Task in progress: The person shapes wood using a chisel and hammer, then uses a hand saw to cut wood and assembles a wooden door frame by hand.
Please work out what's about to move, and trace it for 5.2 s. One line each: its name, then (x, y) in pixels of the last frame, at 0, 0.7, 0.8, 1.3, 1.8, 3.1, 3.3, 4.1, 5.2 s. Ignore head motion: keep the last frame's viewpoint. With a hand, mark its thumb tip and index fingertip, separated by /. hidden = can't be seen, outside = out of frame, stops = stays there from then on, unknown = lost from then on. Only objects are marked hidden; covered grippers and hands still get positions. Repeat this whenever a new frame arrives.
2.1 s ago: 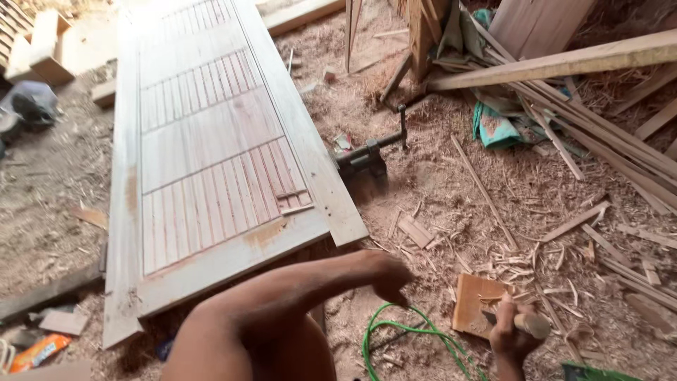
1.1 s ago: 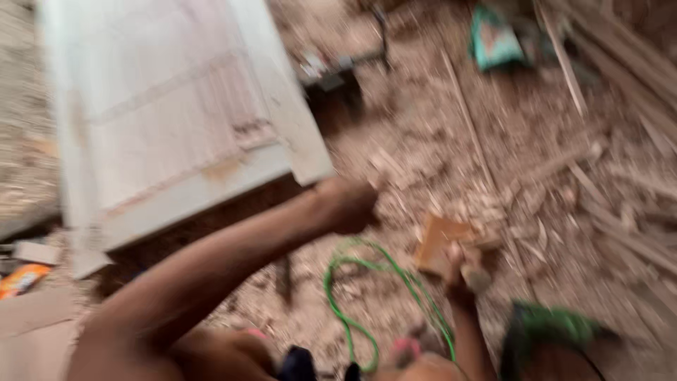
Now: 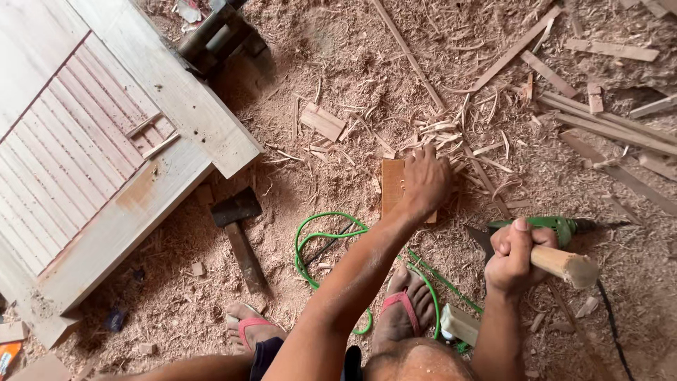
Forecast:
wood-handled chisel: (529, 254) (448, 201) (451, 191) (495, 223) (460, 259) (462, 217) (467, 274) (448, 238) (439, 232)
small wooden peg: hidden (346, 145) (355, 154) (397, 200) (404, 212) (403, 212) (403, 207) (393, 215) (401, 209)
left hand: (452, 172)/(438, 172) (350, 153)/(348, 137) (342, 152)/(343, 140) (389, 200)/(388, 190) (406, 227)/(403, 227) (411, 234)/(412, 234) (412, 234)/(413, 235) (398, 223)/(397, 225) (410, 226)/(407, 223)
right hand: (521, 221)/(526, 238) (443, 175)/(443, 196) (447, 163)/(446, 182) (495, 198)/(498, 214) (451, 249)/(459, 259) (450, 207)/(457, 214) (453, 252)/(460, 257) (437, 229)/(447, 240) (431, 219)/(440, 227)

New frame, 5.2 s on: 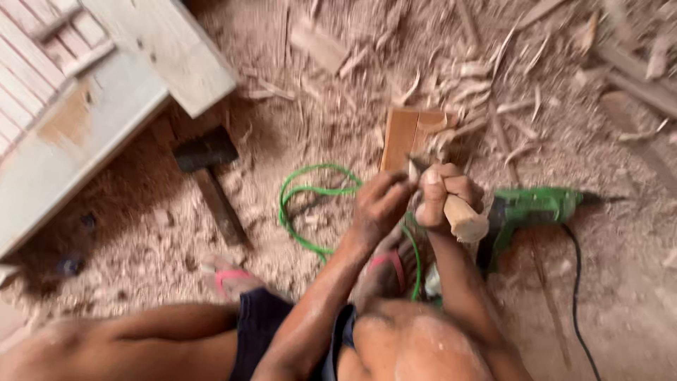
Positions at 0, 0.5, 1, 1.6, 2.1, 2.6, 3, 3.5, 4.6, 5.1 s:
wood-handled chisel: (447, 198) (463, 208) (464, 227) (459, 187) (458, 233) (523, 268) (469, 175) (524, 207) (495, 188) (480, 207)
small wooden peg: (413, 173) (413, 169) (411, 172) (226, 95) (86, 25) stops
small wooden peg: hidden hidden hidden hidden hidden (488, 107) (373, 112) (409, 162) (420, 173) (415, 171)
left hand: (414, 186)/(411, 183) (417, 190)/(412, 189) (420, 193)/(413, 191) (229, 113)/(252, 96) (418, 116)/(419, 107) (480, 112)/(461, 112) (367, 105)/(368, 99) (407, 175)/(400, 166) (419, 192)/(423, 193) (410, 190)/(413, 187)
right hand: (441, 182)/(449, 192) (449, 189)/(458, 199) (446, 192)/(455, 200) (447, 165)/(457, 175) (452, 218)/(459, 230) (517, 243)/(516, 259) (470, 149)/(469, 161) (515, 179)/(510, 197) (480, 174)/(481, 189) (466, 187)/(469, 198)

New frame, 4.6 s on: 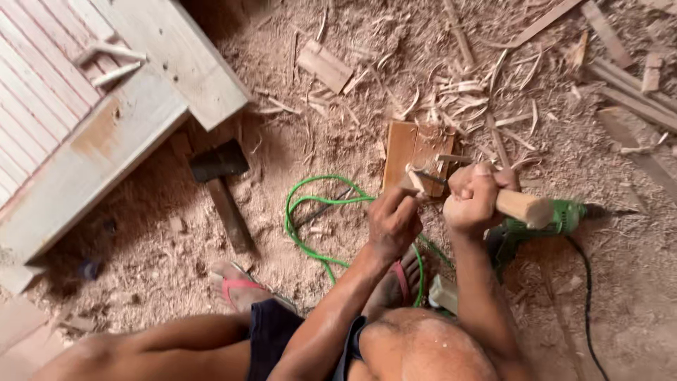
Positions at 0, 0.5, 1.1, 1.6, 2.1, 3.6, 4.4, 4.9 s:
wood-handled chisel: (487, 195) (472, 212) (443, 208) (472, 223) (458, 253) (447, 229) (433, 200) (433, 193)
small wooden peg: (416, 181) (411, 180) (413, 182) (410, 182) (407, 178) (408, 179) (344, 136) (216, 85)
left hand: (416, 199)/(419, 200) (407, 197)/(410, 195) (415, 205)/(414, 199) (409, 201)/(408, 200) (409, 195)/(404, 198) (413, 196)/(402, 203) (308, 143)/(308, 138) (175, 112)/(182, 105)
right hand: (471, 182)/(474, 196) (457, 193)/(461, 204) (442, 192)/(446, 202) (443, 197)/(446, 204) (449, 217)/(452, 224) (445, 217)/(451, 226) (425, 179)/(427, 190) (427, 170)/(428, 180)

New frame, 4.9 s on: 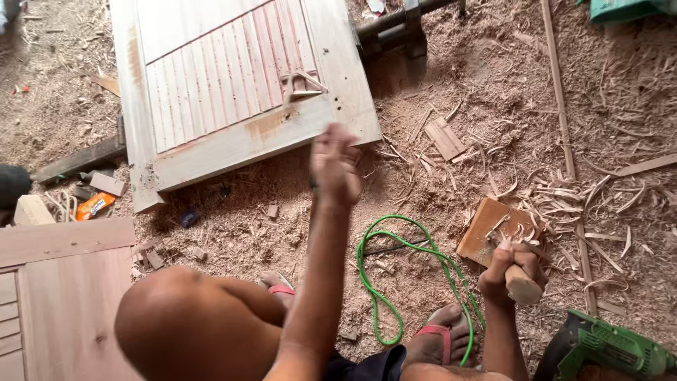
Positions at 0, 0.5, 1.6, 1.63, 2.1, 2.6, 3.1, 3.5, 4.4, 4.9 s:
wood-handled chisel: (513, 271) outside (614, 267) (616, 271) (649, 323) (587, 315) (583, 323) (629, 348) (590, 256) (600, 257)
small wooden peg: (356, 126) (272, 43) stops
small wooden peg: hidden hidden (509, 191) (506, 191) (478, 184) (492, 202) (497, 219) (499, 249) (508, 261) (507, 262)
left hand: (339, 127)/(341, 126) (517, 194)/(518, 186) (500, 193)/(512, 188) (497, 194)/(510, 188) (474, 185)/(485, 144) (480, 176)/(492, 165) (495, 201)/(500, 191) (486, 265)/(497, 253) (496, 271)/(501, 272) (502, 274)/(503, 278)
right hand: (514, 247)/(511, 258) outside (588, 217)/(568, 227) (600, 217)/(580, 224) (653, 277)/(639, 294) (648, 285)/(618, 298) (635, 293)/(615, 314) (632, 331)/(609, 338) (556, 303)/(556, 315) (557, 296)/(561, 308)

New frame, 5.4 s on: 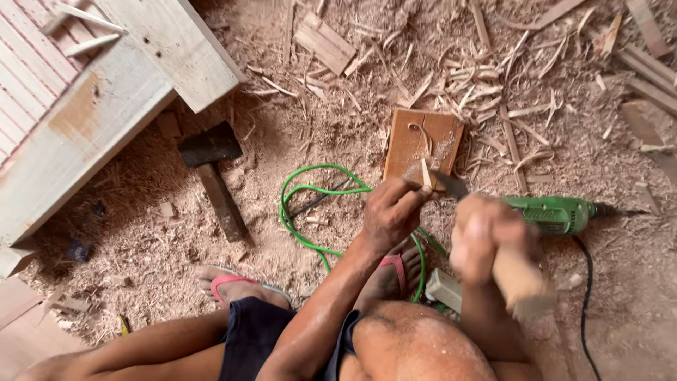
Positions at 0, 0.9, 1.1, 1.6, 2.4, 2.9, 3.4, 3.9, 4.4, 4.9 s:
wood-handled chisel: (492, 243) (476, 253) (478, 212) (467, 168) (533, 73) (489, 99) stops
hatchet-like hammer with dark head: (212, 174) (212, 174) (212, 174) (212, 174) (212, 174) (212, 174) (212, 174) (210, 168) outside outside
small wooden peg: (426, 175) (421, 168) (422, 172) (361, 156) (245, 127) (20, 148) outside outside (9, 205) (13, 205)
left hand: (427, 193)/(427, 193) (426, 193)/(420, 190) (430, 194)/(422, 194) (430, 170)/(423, 170) (228, 130)/(246, 109) (208, 131)/(218, 124) outside outside/(11, 215) outside/(2, 195) (3, 203)/outside
right hand: (475, 218)/(485, 227) (455, 214)/(462, 225) (458, 189)/(462, 200) (448, 140)/(448, 142) (521, 67)/(572, 45) (334, 219)/(333, 199) (248, 181)/(270, 169) (233, 171)/(249, 167) (21, 248)/(41, 230) outside

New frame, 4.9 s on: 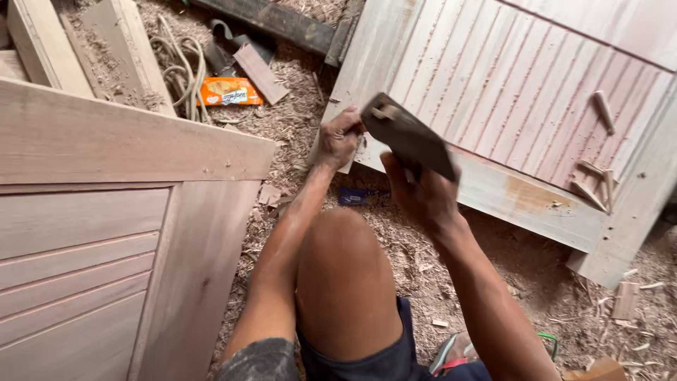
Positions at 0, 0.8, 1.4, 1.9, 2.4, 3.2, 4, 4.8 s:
hatchet-like hammer with dark head: (413, 153) (417, 149) (488, 184) (418, 194) (503, 231) (550, 242) (540, 228) (377, 176)
small wooden peg: (588, 195) (588, 195) (588, 195) (588, 195) (588, 195) (593, 208) (330, 142) hidden
left hand: (356, 122)/(367, 119) (345, 118)/(348, 117) (314, 114)/(325, 141) (312, 113)/(323, 141) (311, 112)/(301, 132) (603, 204)/(589, 205) (328, 141)/(322, 138) (323, 108)/(331, 139)
right hand: (389, 158)/(401, 145) (402, 172)/(413, 162) (414, 178)/(421, 163) (382, 162)/(395, 158) (476, 239)/(477, 246) (513, 243)/(514, 246) (513, 232)/(522, 238) (369, 172)/(375, 174)

